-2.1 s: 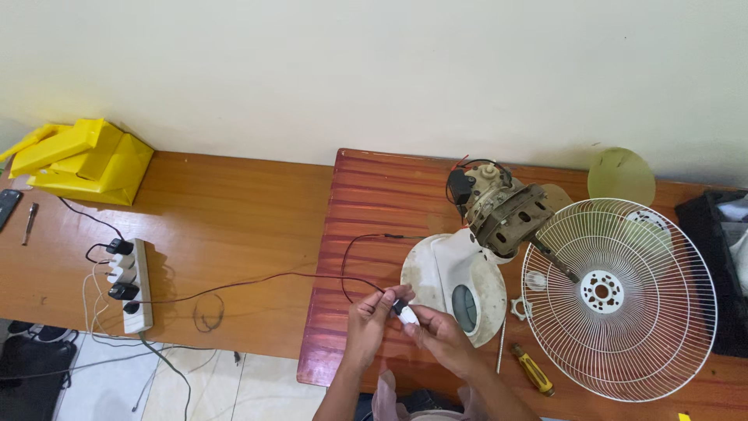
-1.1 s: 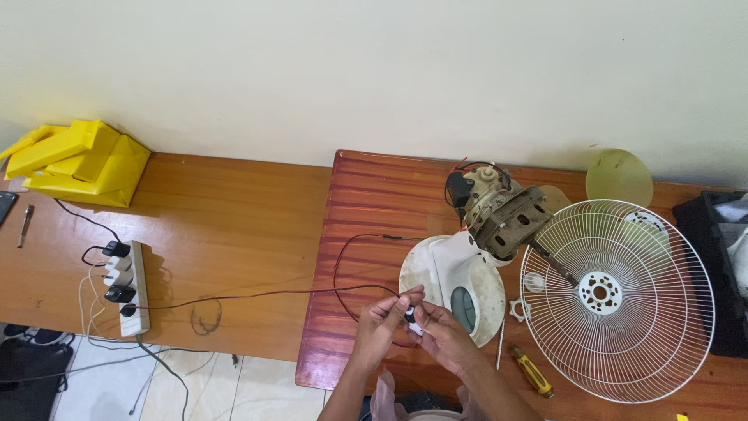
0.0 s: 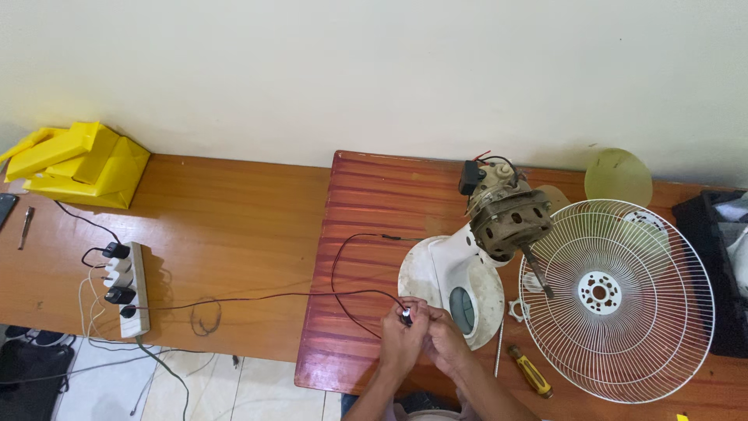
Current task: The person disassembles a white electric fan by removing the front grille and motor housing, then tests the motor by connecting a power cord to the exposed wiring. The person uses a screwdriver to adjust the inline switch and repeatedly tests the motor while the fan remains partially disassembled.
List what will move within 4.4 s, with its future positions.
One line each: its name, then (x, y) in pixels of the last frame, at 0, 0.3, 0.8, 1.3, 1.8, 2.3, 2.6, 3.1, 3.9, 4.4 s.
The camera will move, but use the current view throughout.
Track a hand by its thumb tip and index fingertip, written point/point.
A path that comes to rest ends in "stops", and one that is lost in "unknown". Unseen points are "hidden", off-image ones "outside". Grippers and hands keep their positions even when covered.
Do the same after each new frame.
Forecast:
strip of black electrical tape: (404, 318) (403, 316) (405, 309) (403, 310) (404, 310) (408, 310) (406, 309) (409, 301) (398, 304) (402, 301)
left hand: (423, 306)/(424, 305) (422, 306)/(421, 304) (398, 306)/(412, 289) (403, 319)/(412, 298) (398, 318)/(394, 294) (403, 328)/(395, 312) (396, 328)/(397, 315) (395, 312)/(392, 299) (398, 316)/(395, 315) (403, 320)/(399, 308)

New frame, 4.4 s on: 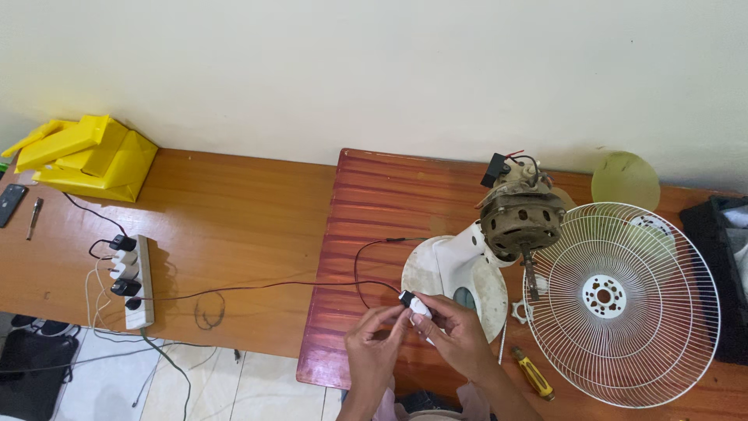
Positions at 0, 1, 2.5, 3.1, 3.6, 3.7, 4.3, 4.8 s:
strip of black electrical tape: (406, 298) (405, 310) (400, 313) (398, 329) (408, 326) (408, 326) (408, 328) (415, 334)
left hand: (407, 317)/(403, 306) (394, 310)/(393, 307) (388, 339)/(383, 304) (406, 353)/(385, 332) (407, 353)/(407, 335) (407, 352)/(410, 335) (408, 353)/(407, 336) (415, 353)/(417, 342)
right hand: (417, 318)/(411, 294) (423, 320)/(409, 308) (418, 312)/(416, 293) (421, 312)/(407, 308) (423, 302)/(411, 295) (421, 303)/(410, 295) (428, 304)/(408, 300) (422, 313)/(412, 307)

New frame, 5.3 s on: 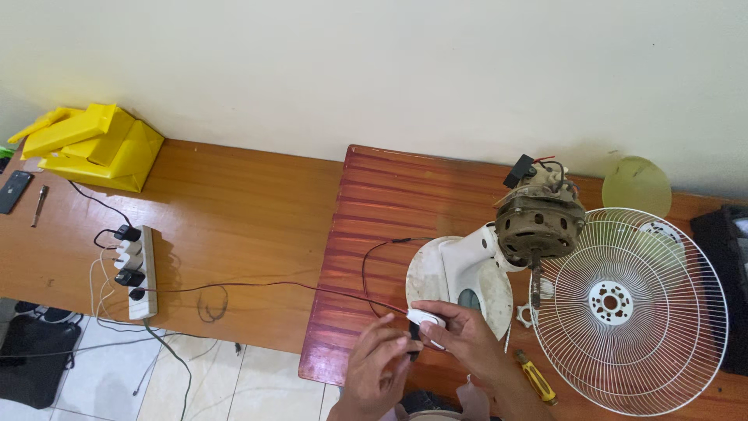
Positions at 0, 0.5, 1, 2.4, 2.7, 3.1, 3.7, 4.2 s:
white inline switch on red-black power cord: (425, 319) (428, 318) (430, 318) (420, 329) (412, 335) (418, 341) (420, 340) (421, 347)
strip of black electrical tape: (414, 337) (418, 339) (420, 339) (407, 344) (407, 356) (405, 344) stops
left hand: (408, 351)/(404, 335) (415, 356)/(412, 342) (417, 357)/(414, 345) (404, 354)/(395, 340) (398, 353)/(403, 343) (398, 335)/(396, 319) (398, 329)/(394, 312) (403, 335)/(386, 319)
right hand: (426, 326)/(414, 308) (423, 326)/(416, 307) (430, 323)/(419, 308) (420, 342)/(408, 314) (425, 345)/(409, 317) (434, 351)/(410, 318) (420, 352)/(405, 319) (434, 336)/(404, 345)

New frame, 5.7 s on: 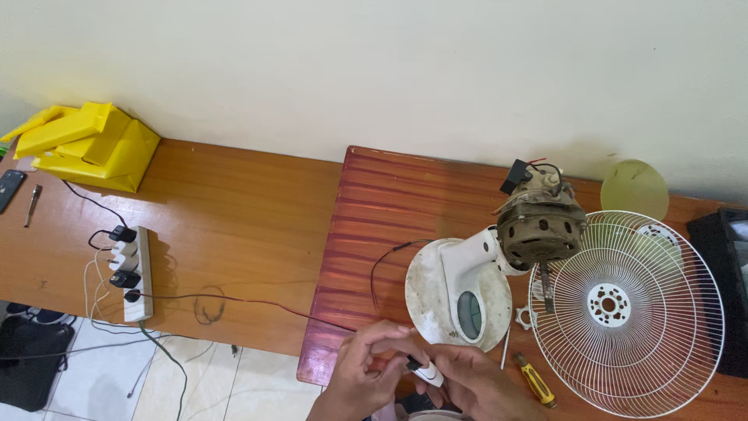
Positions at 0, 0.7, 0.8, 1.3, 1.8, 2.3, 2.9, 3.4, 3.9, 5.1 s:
white inline switch on red-black power cord: (427, 371) (424, 363) (424, 362) (432, 359) (433, 350) (425, 355) (405, 317) (393, 315) (384, 308) (427, 325)
strip of black electrical tape: (413, 364) (399, 361) (394, 361) (405, 381) (421, 370) (413, 357) (404, 342) (401, 346) (394, 350) hidden
left hand: (408, 360)/(405, 327) (395, 356)/(380, 323) (391, 357)/(374, 324) (401, 372)/(385, 349) (410, 397)/(419, 392) (411, 368)/(415, 326) (395, 338)/(391, 318) (380, 334)/(376, 315) (375, 329)/(368, 307) (396, 339)/(388, 315)
right hand: (444, 353)/(415, 361) (429, 364)/(415, 355) (430, 365)/(411, 350) (427, 362)/(415, 347) (429, 354)/(420, 339) (421, 369)/(411, 347) (435, 335)/(442, 310) (412, 354)/(404, 351) (409, 369)/(405, 371) (422, 333)/(426, 314)

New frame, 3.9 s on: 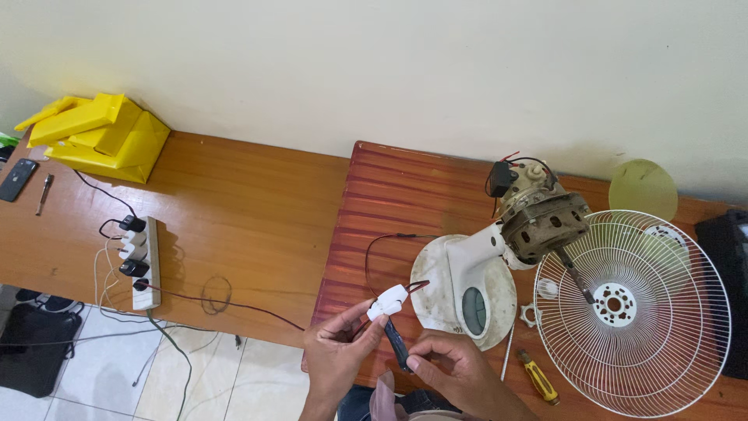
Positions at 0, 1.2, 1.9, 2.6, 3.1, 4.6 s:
white inline switch on red-black power cord: (388, 303) (430, 321) stops
left hand: (379, 323)/(372, 302) (399, 335)/(392, 310) (423, 327)/(423, 312) (426, 330)/(420, 310) stops
right hand: (412, 364)/(408, 366) (425, 329)/(429, 311) (435, 337)/(436, 315) (439, 333)/(434, 313) (435, 341)/(431, 312) (432, 333)/(435, 307)

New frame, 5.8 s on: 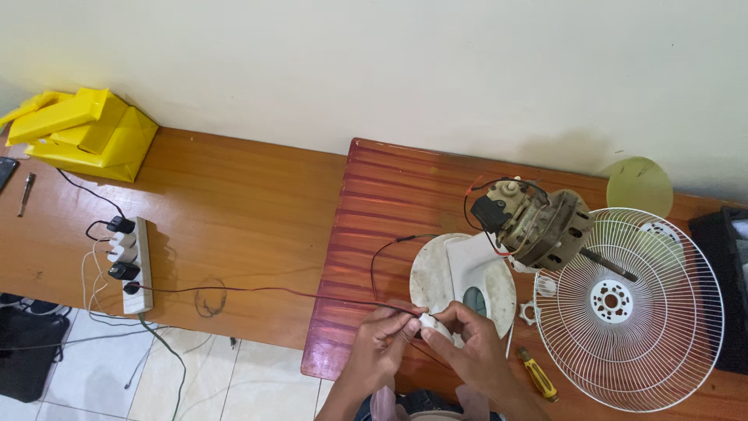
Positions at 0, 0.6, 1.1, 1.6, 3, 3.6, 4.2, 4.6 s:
white inline switch on red-black power cord: (434, 326) (426, 323) (417, 323) (409, 331) (424, 325) (423, 326) (424, 327) (413, 327)
left hand: (416, 324)/(425, 311) (423, 334)/(420, 311) (424, 339)/(403, 298) (420, 343)/(393, 304) (419, 365)/(398, 315) (419, 359)/(400, 312) (418, 357)/(402, 317) (409, 339)/(399, 316)
right hand: (425, 332)/(431, 327) (433, 332)/(418, 312) (430, 346)/(419, 312) (422, 357)/(415, 319) (424, 317)/(419, 310) (426, 318)/(420, 310) (428, 317)/(419, 312) (421, 324)/(407, 316)

